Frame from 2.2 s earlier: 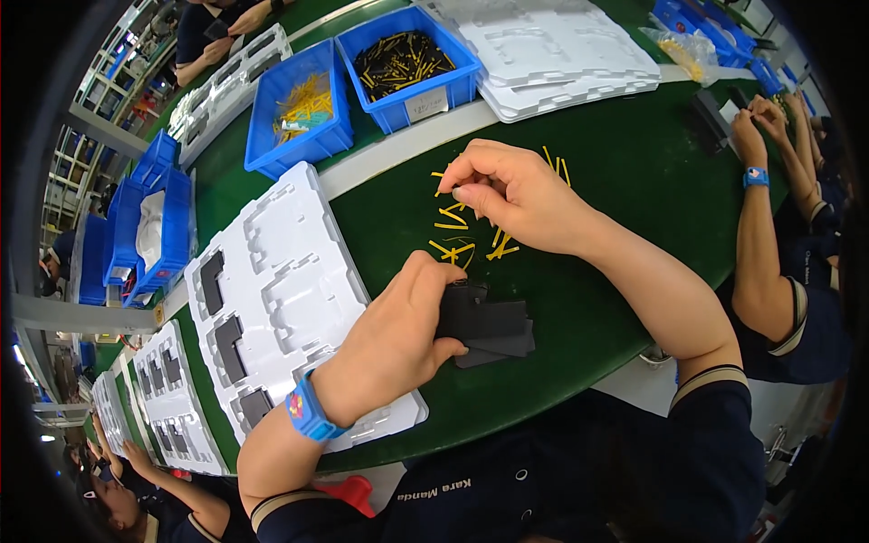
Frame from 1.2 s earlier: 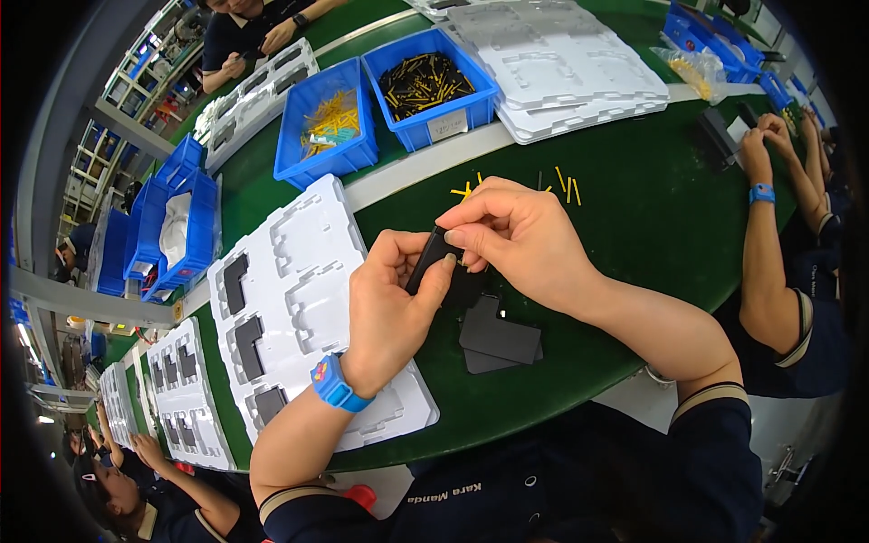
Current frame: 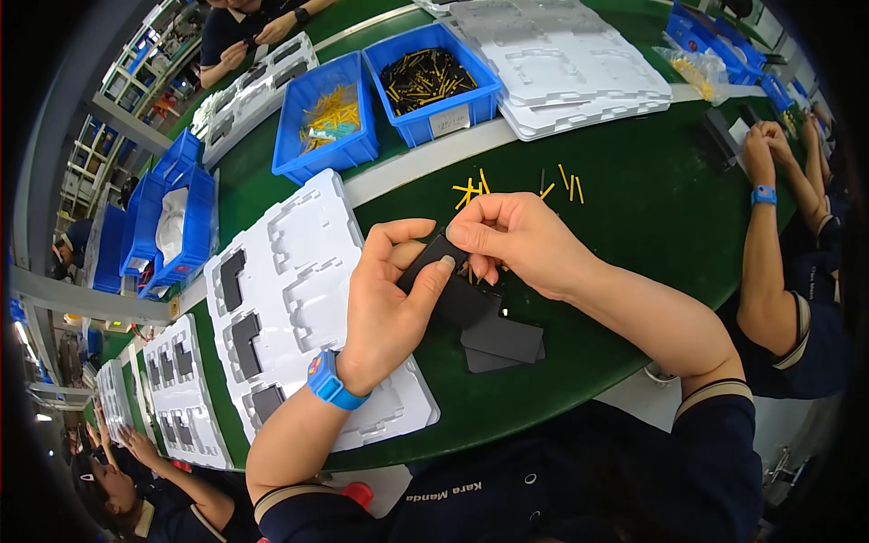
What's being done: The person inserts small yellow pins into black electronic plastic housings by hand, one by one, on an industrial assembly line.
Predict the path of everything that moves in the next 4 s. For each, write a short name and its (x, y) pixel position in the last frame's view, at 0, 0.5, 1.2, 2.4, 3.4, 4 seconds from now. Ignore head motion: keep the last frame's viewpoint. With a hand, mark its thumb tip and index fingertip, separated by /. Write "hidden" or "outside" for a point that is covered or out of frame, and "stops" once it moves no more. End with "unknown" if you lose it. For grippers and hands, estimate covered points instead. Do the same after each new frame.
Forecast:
black L-shaped plastic housing: (449, 288) (453, 292) (435, 283) (452, 288) (278, 232) (303, 231)
thin black and yellow strip: (543, 178) (543, 178) (543, 178) (543, 178) hidden (521, 181)
left hand: (445, 262)/(430, 229) (446, 270)/(440, 231) (426, 253)/(421, 221) (445, 265)/(437, 228) (265, 214)/(270, 199) (290, 223)/(278, 219)
right hand: (452, 230)/(456, 246) (449, 239)/(457, 249) (461, 244)/(448, 246) (462, 245)/(466, 251) (544, 190)/(544, 178) (534, 175)/(533, 172)

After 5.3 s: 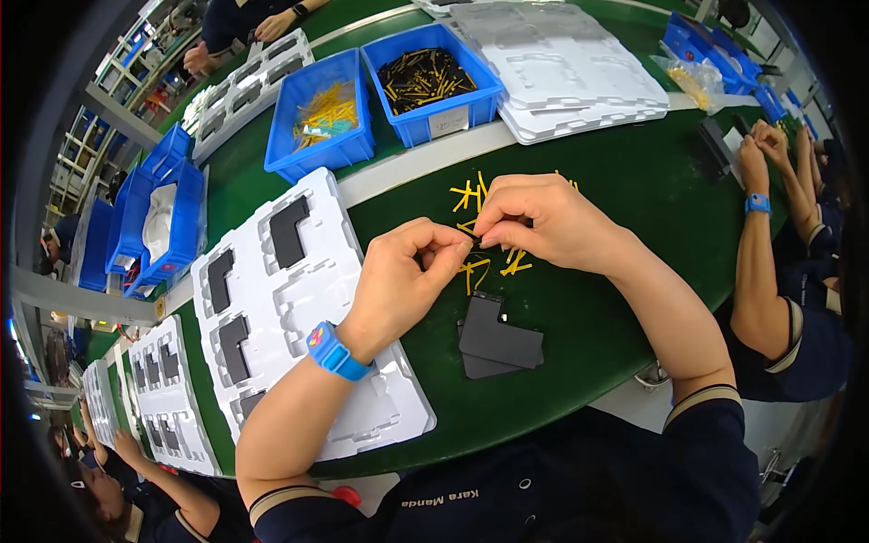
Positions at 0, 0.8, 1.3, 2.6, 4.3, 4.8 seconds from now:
black L-shaped plastic housing: (497, 337) (497, 337) (490, 298) (510, 227) stops
left hand: (462, 247)/(460, 245) (470, 349)/(473, 283) (485, 285)/(485, 261) (493, 209)/(482, 201) (499, 208)/(489, 204) (489, 211)/(481, 201)
right hand: (491, 237)/(491, 230) (501, 196)/(484, 189) (501, 209)/(486, 197) (540, 158)/(535, 152) (529, 180)/(529, 175) (526, 183)/(527, 180)

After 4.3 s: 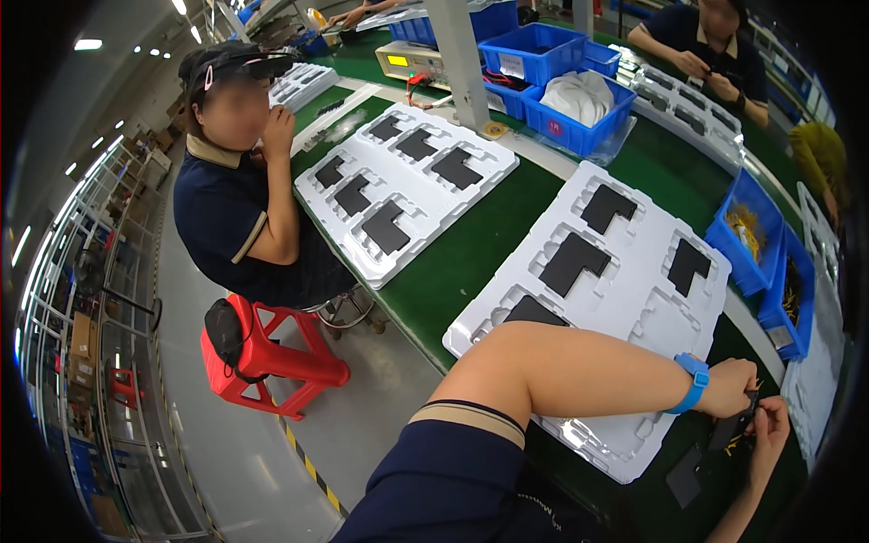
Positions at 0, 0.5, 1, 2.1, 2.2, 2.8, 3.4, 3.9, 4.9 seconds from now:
black L-shaped plastic housing: (730, 425) (732, 423) (732, 423) (732, 422) (732, 422) (732, 424) (715, 405) (725, 403) (733, 392)
left hand: (740, 404)/(739, 395) (738, 399)/(740, 389) (739, 402)/(740, 391) (737, 400)/(739, 386) (737, 400)/(739, 386) (737, 401)/(740, 389) (728, 387)/(741, 371) (735, 388)/(737, 375) (735, 395)/(742, 381)
right hand: (760, 409)/(761, 406) (759, 409)/(759, 407) (762, 409)/(762, 407) (765, 408)/(765, 403) (764, 407)/(764, 403) (755, 440)/(757, 439) (748, 412)/(750, 403) (755, 396)/(754, 387) (754, 398)/(754, 389)

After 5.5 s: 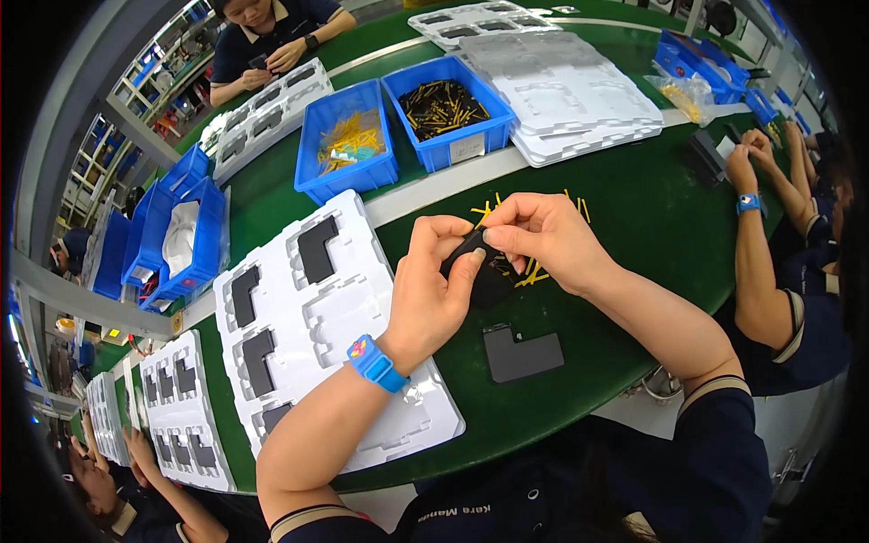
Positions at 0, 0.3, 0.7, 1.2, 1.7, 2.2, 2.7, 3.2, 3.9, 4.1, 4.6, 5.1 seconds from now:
black L-shaped plastic housing: (481, 273) (481, 277) (479, 280) (468, 270) (477, 274) (483, 279) (467, 269) (472, 271) (335, 313) (326, 331) (342, 316) (342, 316)
left hand: (475, 252)/(458, 223) (475, 256)/(462, 220) (476, 256)/(459, 210) (465, 242)/(468, 212) (471, 253)/(467, 216) (479, 257)/(479, 230) (458, 243)/(461, 213) (462, 243)/(465, 212) (321, 298)/(317, 267) (319, 311)/(312, 297) (336, 292)/(324, 282) (477, 276)/(475, 269)
right hand: (489, 235)/(487, 234) (489, 236)/(489, 240) (486, 231)/(492, 239) (495, 210)/(488, 228) (483, 224)/(488, 237) (488, 231)/(493, 242) (489, 246)/(476, 230) (497, 242)/(486, 226) (540, 218)/(549, 211) (538, 201)/(544, 195) (527, 212)/(523, 210) (509, 264)/(509, 259)

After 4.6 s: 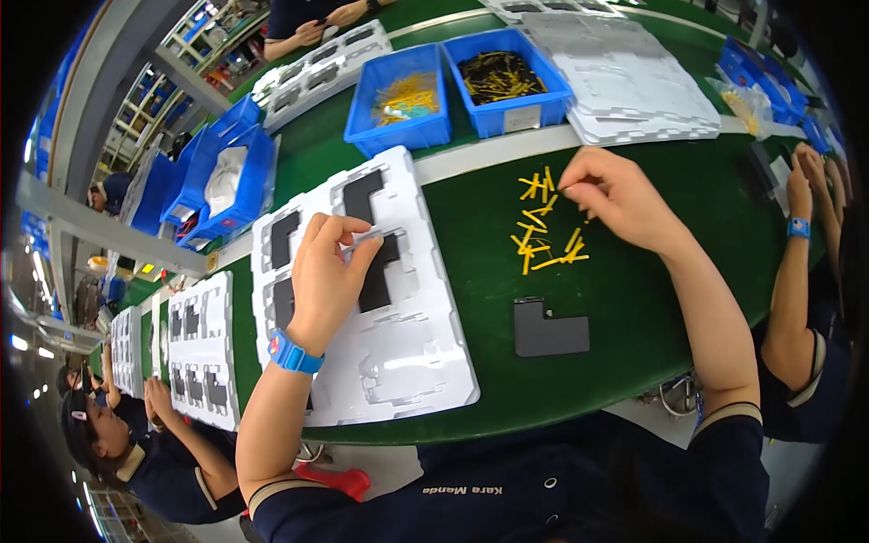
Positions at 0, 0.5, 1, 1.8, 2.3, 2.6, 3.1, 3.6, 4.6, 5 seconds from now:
black L-shaped plastic housing: (547, 333) (547, 333) (547, 333) (523, 258) (510, 248) (510, 249) (512, 254) (512, 256) (515, 259) (519, 263)
left hand: (373, 244)/(362, 233) (516, 247)/(514, 240) (515, 257)/(507, 256) (521, 256)/(512, 247) (516, 251)/(501, 251) (517, 250)/(504, 249) (517, 257)/(506, 247) (514, 257)/(504, 248) (513, 253)/(505, 231) (512, 258)/(513, 223)
right hand: (573, 191)/(569, 188) (549, 239)/(549, 234) (563, 199)/(563, 197) (549, 212)/(543, 205) (536, 225)/(527, 221) (534, 227)/(526, 222) (529, 237)/(529, 234) (529, 233)/(526, 234) (529, 222)/(527, 226) (525, 225)/(525, 237)

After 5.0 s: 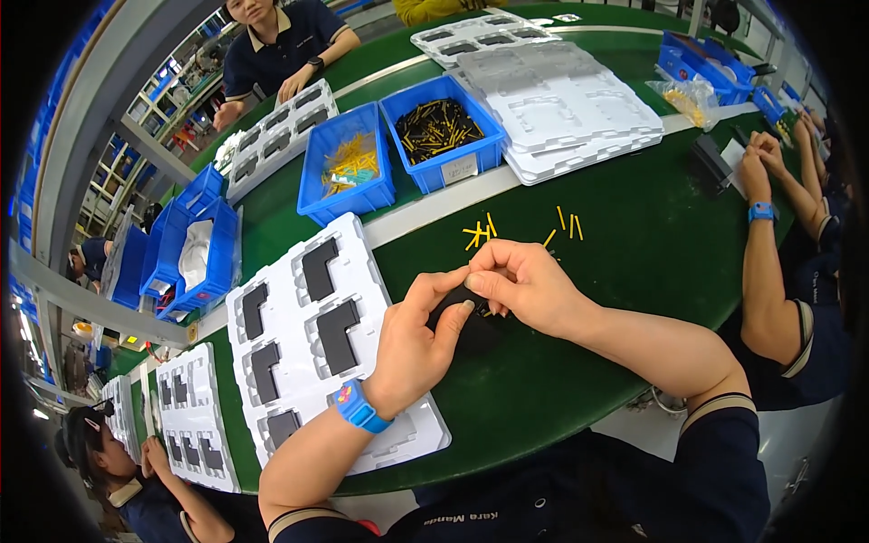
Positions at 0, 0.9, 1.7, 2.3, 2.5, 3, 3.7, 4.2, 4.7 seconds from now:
black L-shaped plastic housing: (470, 314) (453, 313) (464, 317) (476, 323) (477, 325) (425, 346) (361, 424) (377, 432) (377, 432)
left hand: (464, 309)/(461, 275) (437, 287)/(435, 259) (452, 298)/(446, 272) (463, 306)/(456, 278) (466, 311)/(451, 272) (390, 327)/(396, 302) (353, 404)/(343, 392) (373, 384)/(353, 393) (479, 306)/(476, 305)
right hand: (471, 277)/(473, 287) (474, 289)/(462, 281) (471, 275)/(466, 279) (468, 284)/(472, 290) (468, 284)/(474, 291) (541, 193)/(536, 190) (545, 220)/(550, 215) (522, 252)/(519, 247) (499, 295)/(497, 287)

